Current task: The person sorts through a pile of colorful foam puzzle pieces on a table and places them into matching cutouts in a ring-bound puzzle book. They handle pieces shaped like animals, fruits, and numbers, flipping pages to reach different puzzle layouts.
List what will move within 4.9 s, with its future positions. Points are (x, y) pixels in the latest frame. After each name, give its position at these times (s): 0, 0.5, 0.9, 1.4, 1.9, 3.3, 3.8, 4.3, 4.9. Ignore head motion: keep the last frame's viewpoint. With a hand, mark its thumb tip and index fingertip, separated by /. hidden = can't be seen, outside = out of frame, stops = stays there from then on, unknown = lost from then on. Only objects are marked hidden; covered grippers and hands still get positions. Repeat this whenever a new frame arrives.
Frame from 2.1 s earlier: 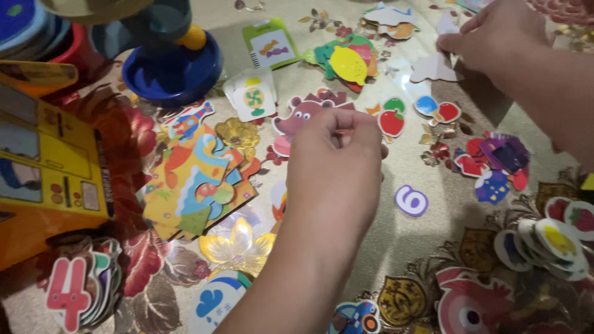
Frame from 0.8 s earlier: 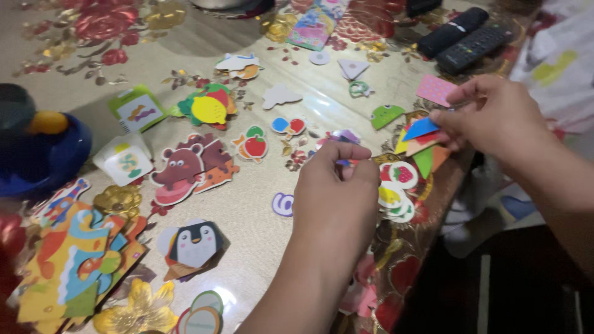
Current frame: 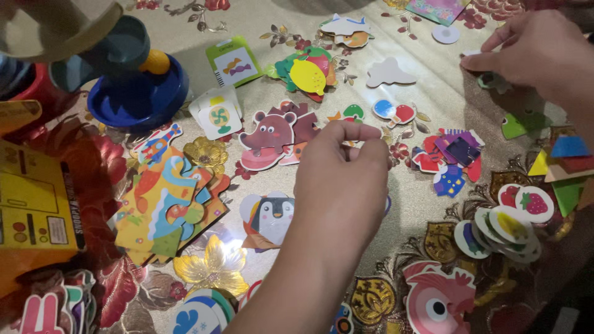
brown triangular animal face piece: (473, 58) (436, 84) (395, 113) (335, 243) (295, 184) hidden hidden hidden hidden
round piece with carrot picture: (445, 34) (445, 34) (445, 34) (445, 34) (445, 34) (445, 34) (445, 34) (415, 41) (412, 42)
left hand: (379, 145)/(377, 141) (380, 140)/(388, 146) (357, 118)/(374, 153) (316, 240)/(318, 290) outside (316, 195)/(322, 202) (359, 104)/(358, 126) (350, 102)/(349, 118) (354, 108)/(360, 119)
right hand: (466, 69)/(499, 58) (454, 58)/(454, 55) (463, 98)/(421, 83) (370, 230)/(363, 204) (340, 172)/(337, 160) (385, 170)/(384, 167) (446, 56)/(459, 42) (413, 59)/(437, 32) (431, 45)/(426, 54)

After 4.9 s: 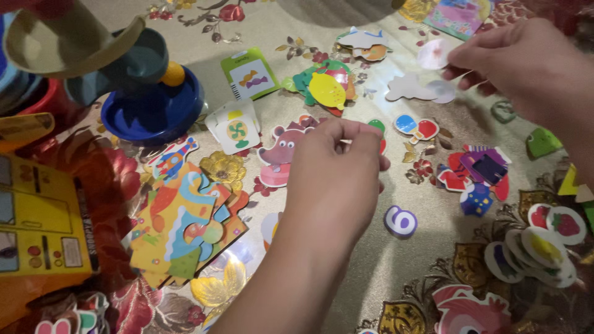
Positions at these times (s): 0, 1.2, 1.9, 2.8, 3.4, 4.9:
round piece with carrot picture: (432, 54) (407, 151) (486, 284) hidden hidden hidden
round piece with orange fruit picture: (442, 91) (483, 73) (503, 287) (559, 269) (590, 302) (590, 302)
left hand: (376, 133)/(380, 143) (384, 141)/(403, 125) (479, 284)/(449, 251) outside/(431, 301) (409, 276)/(404, 249) (387, 228)/(383, 210)
right hand: (452, 55)/(446, 64) (497, 77)/(503, 68) (515, 273)/(498, 240) (577, 252)/(556, 231) (443, 146)/(435, 124) (455, 161)/(440, 150)

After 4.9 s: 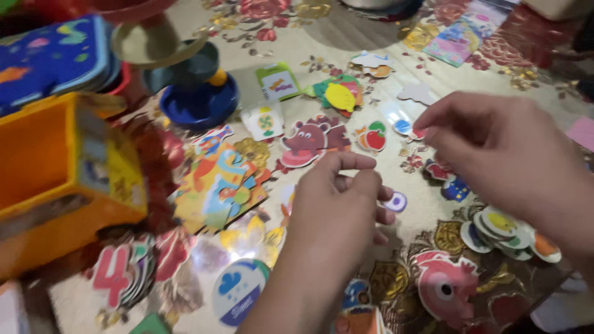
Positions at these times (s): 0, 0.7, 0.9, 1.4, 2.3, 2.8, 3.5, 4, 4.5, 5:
ring-bound puzzle book: (9, 311) (9, 311) (9, 311) outside outside outside outside outside outside outside
left hand: (375, 171)/(375, 166) outside outside outside unknown
right hand: (436, 140)/(426, 134) outside outside outside unknown

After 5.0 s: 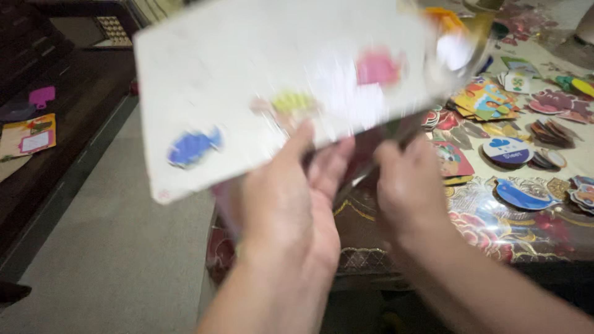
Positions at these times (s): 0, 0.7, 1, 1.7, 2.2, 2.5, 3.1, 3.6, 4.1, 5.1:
ring-bound puzzle book: (297, 97) (295, 181) (330, 151) stops
left hand: (303, 132)/(285, 115) (325, 207)/(352, 226) (419, 152)/(437, 174) outside outside outside (484, 65)/(483, 90) outside outside outside
right hand: (374, 142)/(374, 116) (372, 215)/(377, 242) (419, 163)/(426, 195) outside outside outside (557, 92)/(535, 119) outside outside outside

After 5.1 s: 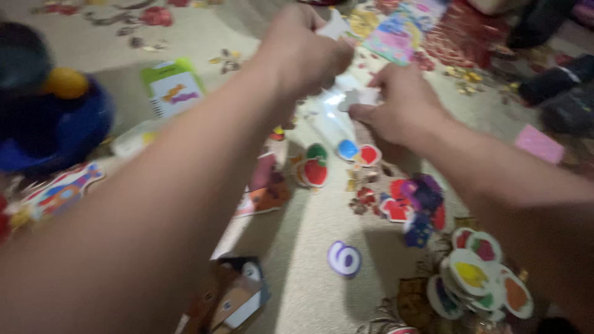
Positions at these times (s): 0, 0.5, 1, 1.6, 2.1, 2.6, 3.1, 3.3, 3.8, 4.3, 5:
white face-down sea animal piece: (359, 99) (202, 157) hidden hidden hidden hidden hidden hidden hidden hidden hidden
white face-down shark piece: (334, 25) (167, 194) hidden hidden hidden hidden hidden hidden hidden hidden hidden
orange fish piece: (275, 135) (220, 223) hidden hidden hidden hidden hidden hidden hidden hidden hidden
left hand: (341, 56)/(322, 49) (212, 194)/(208, 152) unknown
right hand: (353, 112)/(374, 92) (319, 80)/(283, 104) unknown

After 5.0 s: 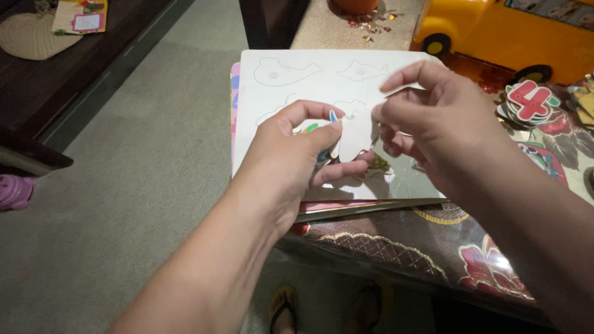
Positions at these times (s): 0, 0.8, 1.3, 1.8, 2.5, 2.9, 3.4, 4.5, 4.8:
white face-down shark piece: (356, 133) (420, 104) (412, 105) (413, 106) (426, 117) hidden hidden hidden hidden
orange fish piece: (342, 119) (359, 133) (360, 135) (367, 123) (387, 113) (383, 153) (355, 106) (362, 114) (362, 114)
blue dolphin piece: (325, 135) (326, 130) (327, 129) (335, 112) (346, 104) (322, 140) (293, 150) (341, 117) (361, 136)
green sea animal piece: (311, 128) (311, 122) (312, 126) (320, 112) (329, 102) (309, 135) hidden (313, 123) (333, 138)
left hand: (337, 121)/(344, 119) (341, 124)/(344, 121) (344, 126)/(347, 122) (349, 114)/(352, 109) (361, 126)/(369, 98) (337, 152)/(345, 130) (290, 132)/(310, 122) (330, 109)/(326, 88) (348, 117)/(353, 115)
right hand: (374, 108)/(376, 87) (442, 101)/(440, 101) (425, 102)/(423, 105) (421, 109)/(424, 99) (415, 92)/(424, 79) (401, 149)/(388, 141) (362, 98)/(365, 96) (363, 80)/(357, 79) (368, 137)/(361, 131)

